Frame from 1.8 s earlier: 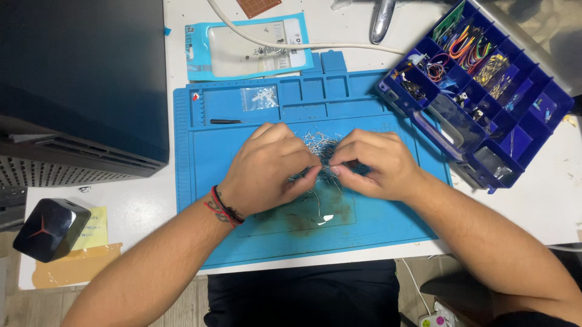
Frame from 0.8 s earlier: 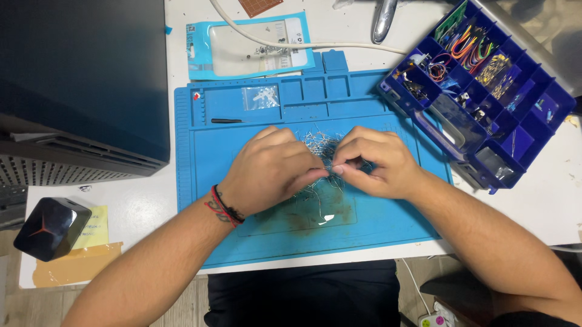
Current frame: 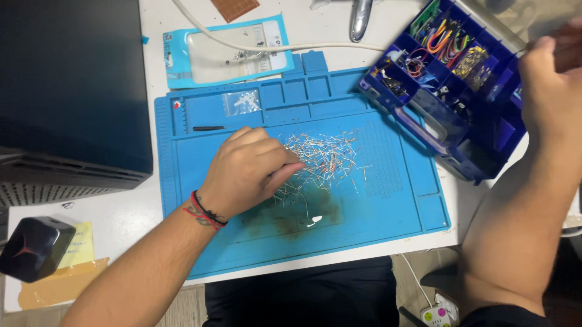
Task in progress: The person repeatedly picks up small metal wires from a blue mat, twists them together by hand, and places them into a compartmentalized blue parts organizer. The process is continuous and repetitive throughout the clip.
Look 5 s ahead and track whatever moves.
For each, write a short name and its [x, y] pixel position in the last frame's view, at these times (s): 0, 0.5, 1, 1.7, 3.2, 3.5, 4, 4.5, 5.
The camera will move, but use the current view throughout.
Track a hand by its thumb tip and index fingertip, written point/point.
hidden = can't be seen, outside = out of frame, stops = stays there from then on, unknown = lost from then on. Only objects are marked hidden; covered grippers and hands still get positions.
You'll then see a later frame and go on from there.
small blue resistor with wire leads: [454, 88] [514, 55] hidden hidden hidden hidden hidden hidden hidden
left hand: [302, 166]/[295, 165] [302, 165]/[293, 164] [280, 156]/[257, 178] [261, 147]/[234, 174] [284, 153]/[260, 171] [287, 155]/[262, 172] [288, 157]/[263, 172] stops
right hand: [545, 41]/[562, 25] [510, 60]/[516, 51] [501, 40]/[499, 47] [328, 166]/[322, 149] [323, 157]/[312, 153] [320, 154]/[320, 149] [320, 153]/[318, 150] [318, 162]/[306, 150] [322, 156]/[309, 145]

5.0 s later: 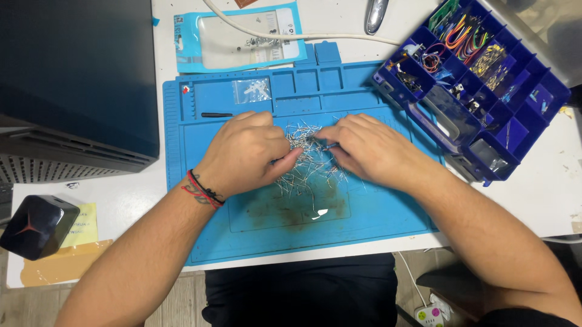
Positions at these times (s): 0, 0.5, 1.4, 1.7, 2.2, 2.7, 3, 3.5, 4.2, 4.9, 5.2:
small blue resistor with wire leads: hidden [321, 150] [324, 142] [320, 146] [319, 147] [319, 144] [321, 143] [325, 149] [345, 127] [570, 75] hidden
left hand: [297, 150]/[274, 161] [315, 163]/[312, 149] [304, 146]/[306, 147] [306, 151]/[309, 149] [306, 150]/[306, 147] [305, 149]/[305, 149] [306, 150]/[305, 151] [307, 152]/[307, 150] [303, 148]/[302, 148] [305, 149]/[298, 152] [303, 151]/[298, 153]
right hand: [332, 148]/[320, 136] [326, 153]/[317, 142] [330, 144]/[328, 134] [328, 141]/[322, 139] [330, 141]/[320, 143] [329, 143]/[324, 143] [328, 140]/[321, 144] [330, 145]/[326, 149] [348, 123]/[347, 121] [577, 73]/outside [556, 82]/[557, 78]

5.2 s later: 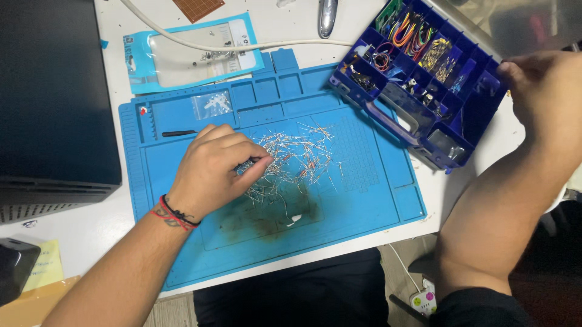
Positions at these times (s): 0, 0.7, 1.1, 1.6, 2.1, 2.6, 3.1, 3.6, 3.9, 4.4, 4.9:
small component with wire leads: hidden hidden hidden hidden hidden hidden hidden [312, 154] [399, 78] [488, 72] hidden
right hand: [501, 68]/[502, 64] [331, 145]/[333, 136] [309, 163]/[318, 161] [311, 172]/[316, 166] [311, 167]/[312, 156] [314, 167]/[319, 149] [311, 174]/[317, 168] [308, 153]/[317, 156] [412, 81]/[410, 68] [484, 74]/[495, 68] [347, 121]/[347, 110]

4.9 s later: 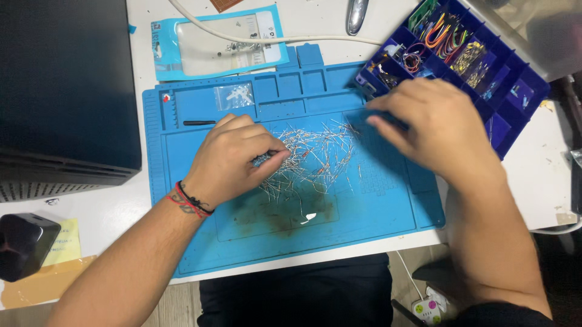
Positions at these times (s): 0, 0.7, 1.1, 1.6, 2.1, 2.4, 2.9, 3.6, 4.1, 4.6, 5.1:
thin silver wire component: hidden hidden [305, 163] [305, 167] [307, 171] [305, 171] [308, 170] [308, 170] [310, 165] [334, 140] [499, 67]
left hand: [288, 154]/[282, 155] [285, 153]/[283, 152] [302, 169]/[300, 160] [302, 178]/[296, 176] [303, 177]/[303, 177] [302, 175]/[302, 177] [301, 174]/[308, 172] [301, 172]/[305, 169] [298, 170]/[300, 165] [287, 157]/[288, 143] [276, 148]/[282, 147]
right hand: [370, 120]/[371, 109] [328, 136]/[338, 139] [309, 159]/[320, 162] [305, 166]/[307, 168] [310, 169]/[316, 170] [311, 165]/[312, 170] [310, 169]/[314, 168] [312, 168]/[315, 166] [321, 160]/[324, 161] [351, 129]/[348, 136] [513, 54]/[518, 53]

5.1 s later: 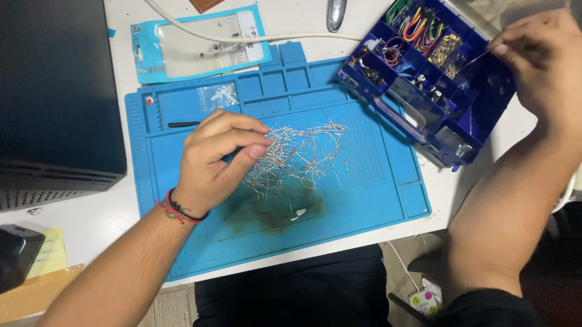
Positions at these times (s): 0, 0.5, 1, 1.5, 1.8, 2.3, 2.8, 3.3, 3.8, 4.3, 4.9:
thin silver wire component: hidden hidden hidden [309, 136] [295, 155] [289, 142] [291, 154] [290, 159] stops
left hand: [261, 145]/[268, 145] [260, 138]/[267, 145] [264, 141]/[266, 151] [281, 152]/[279, 129] [287, 163]/[287, 146] [275, 148]/[276, 144] [282, 156]/[282, 153] stops
right hand: [489, 45]/[494, 44] [408, 67]/[413, 59] [334, 129]/[342, 132] [319, 136]/[327, 136] [300, 153]/[306, 153] [302, 137]/[304, 139] [296, 151]/[301, 151] [293, 157]/[293, 156] [296, 154]/[298, 154] stops

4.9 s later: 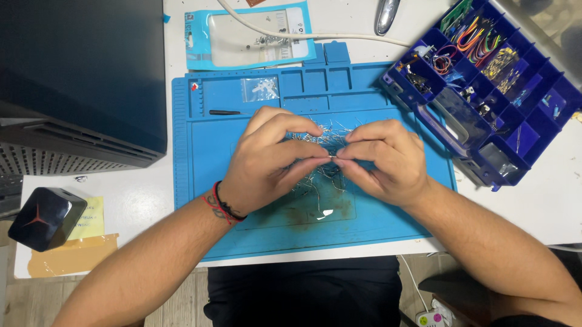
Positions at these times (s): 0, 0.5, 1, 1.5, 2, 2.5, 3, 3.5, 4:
thin silver wire component: [332, 157] [336, 159] [338, 162] [339, 162] [333, 150] [331, 154] [356, 127] [334, 152] [536, 62]
left hand: [323, 156]/[326, 153] [325, 160]/[326, 157] [328, 162]/[331, 159] [329, 162]/[333, 159] [323, 151]/[330, 149] [324, 153]/[326, 144] [210, 160]/[259, 163] [325, 153]/[328, 149] [322, 152]/[320, 135]
right hand: [339, 154]/[340, 154] [342, 156]/[345, 158] [344, 158]/[344, 161] [343, 160]/[344, 162] [334, 156]/[339, 146] [335, 152]/[340, 153] [364, 126]/[369, 130] [340, 148]/[344, 151] [563, 54]/[575, 54]

